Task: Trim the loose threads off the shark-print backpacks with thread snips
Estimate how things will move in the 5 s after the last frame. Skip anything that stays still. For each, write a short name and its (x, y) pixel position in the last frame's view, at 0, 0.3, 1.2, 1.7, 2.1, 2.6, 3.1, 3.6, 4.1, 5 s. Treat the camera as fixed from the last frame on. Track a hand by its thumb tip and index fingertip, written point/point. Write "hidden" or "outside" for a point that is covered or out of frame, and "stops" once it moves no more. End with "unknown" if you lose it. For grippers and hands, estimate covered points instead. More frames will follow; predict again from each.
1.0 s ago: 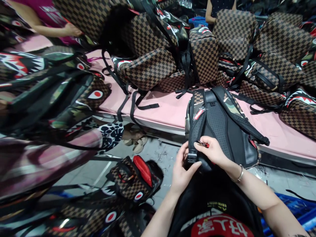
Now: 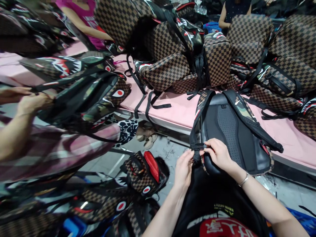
checkered shark-print backpack with black padded back: (231, 134) (231, 133) (230, 132) (229, 132) (230, 132) (230, 134) (231, 144) (231, 144) stops
red-handled thread snips: (207, 147) (207, 148) (205, 148) (219, 144) (208, 149) (207, 150) (206, 152) (212, 151) (214, 155) (216, 165)
left hand: (195, 152)/(196, 151) (196, 152)/(197, 150) (198, 153)/(200, 150) (198, 152)/(200, 150) (199, 152)/(201, 150) (198, 153)/(201, 152) (198, 157)/(196, 153) (205, 165)/(196, 155) (211, 167)/(204, 163) (209, 165)/(205, 165)
right hand: (207, 148)/(205, 147) (207, 149)/(205, 148) (205, 150)/(204, 149) (213, 145)/(213, 143) (208, 150)/(205, 149) (208, 151)/(205, 150) (208, 154)/(206, 152) (202, 152)/(206, 157) (206, 158)/(205, 155) (215, 163)/(214, 165)

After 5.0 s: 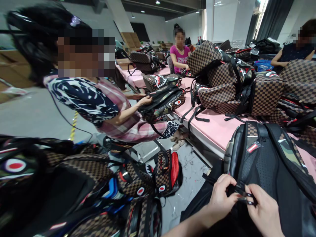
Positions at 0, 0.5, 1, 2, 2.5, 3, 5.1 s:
checkered shark-print backpack with black padded back: (272, 179) (272, 180) (271, 176) (270, 176) (269, 177) (270, 168) (267, 179)
red-handled thread snips: (248, 198) (249, 202) (252, 198) (253, 195) (250, 199) (264, 193) (237, 187)
left hand: (241, 194)/(236, 191) (243, 196)/(238, 192) (244, 198)/(236, 191) (243, 199)/(235, 190) (242, 195)/(236, 190) (237, 185)/(235, 179) unknown
right hand: (248, 195)/(246, 197) (247, 197)/(247, 200) (250, 197)/(245, 189) (251, 193)/(246, 186) (249, 189)/(247, 192) (259, 190)/(258, 184) (235, 186)/(236, 191)

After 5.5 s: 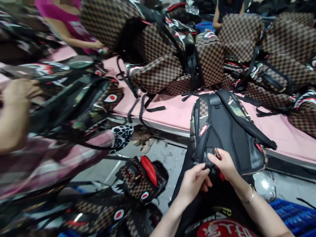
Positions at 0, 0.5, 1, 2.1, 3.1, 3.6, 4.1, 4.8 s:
red-handled thread snips: (218, 158) (218, 162) (218, 163) (220, 162) (228, 155) (215, 129) (216, 133) (218, 138)
left hand: (211, 170)/(212, 176) (203, 164)/(204, 164) (203, 165)/(204, 164) (206, 165)/(206, 160) (199, 135)/(196, 133) (208, 138)/(205, 133) stops
right hand: (207, 156)/(213, 163) (213, 163)/(211, 161) (213, 163)/(211, 162) (219, 162)/(216, 158) (223, 140)/(221, 140) (209, 130)/(211, 130) unknown

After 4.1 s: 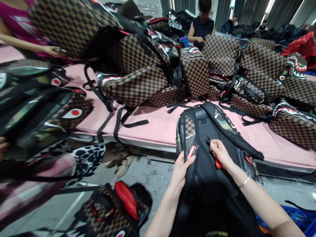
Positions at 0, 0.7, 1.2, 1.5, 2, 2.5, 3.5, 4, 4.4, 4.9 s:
checkered shark-print backpack with black padded back: (212, 148) (212, 148) (211, 147) (210, 149) (209, 152) (209, 155) stops
red-handled thread snips: (208, 149) (210, 155) (211, 154) (208, 151) (209, 147) (205, 134) (196, 132) stops
left hand: (196, 157)/(193, 151) (196, 157)/(193, 150) (196, 156)/(194, 149) (197, 157)/(194, 151) (195, 157)/(193, 150) (187, 162)/(184, 146) (181, 162)/(181, 145) stops

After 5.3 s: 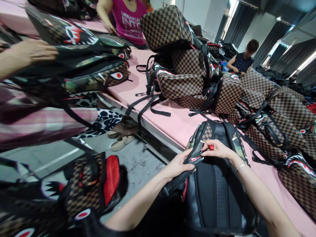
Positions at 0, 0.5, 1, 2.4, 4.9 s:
checkered shark-print backpack with black padded back: (219, 174) (217, 174) (218, 173) (220, 174) (220, 167)
red-handled thread snips: (209, 147) (215, 144) (213, 145) (213, 165) (234, 201)
left hand: (197, 167)/(201, 150) (195, 165)/(199, 150) (195, 164)/(199, 151) (193, 159)/(193, 160) (165, 193)/(162, 203)
right hand: (203, 156)/(204, 153) (208, 148)/(209, 145) (208, 149)/(208, 146) (209, 166)/(210, 164) (219, 201)/(219, 195)

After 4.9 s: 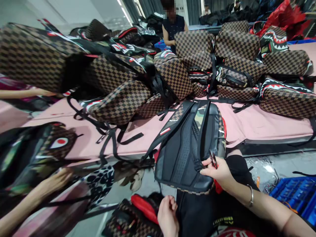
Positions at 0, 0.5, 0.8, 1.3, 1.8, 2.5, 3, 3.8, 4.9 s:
checkered shark-print backpack with black padded back: (190, 146) (188, 148) (188, 149) (186, 148) stops
red-handled thread snips: (214, 161) (215, 172) (214, 172) (218, 167) (212, 164) (212, 162) (218, 155) (208, 178) (208, 160)
left hand: (168, 194)/(171, 200) (202, 171)/(203, 165) (196, 169)/(198, 168) (190, 169)/(194, 172) (192, 166)/(196, 166) (182, 171)/(189, 166) (183, 164)/(188, 161) (192, 153)/(194, 149) (195, 153)/(198, 147)
right hand: (199, 172)/(202, 166) (203, 179)/(206, 174) (200, 180)/(203, 172) (216, 169)/(212, 164) (210, 165)/(208, 161) (211, 162)/(210, 161) (213, 161)/(210, 157) (209, 174)/(203, 170) (206, 161)/(204, 160)

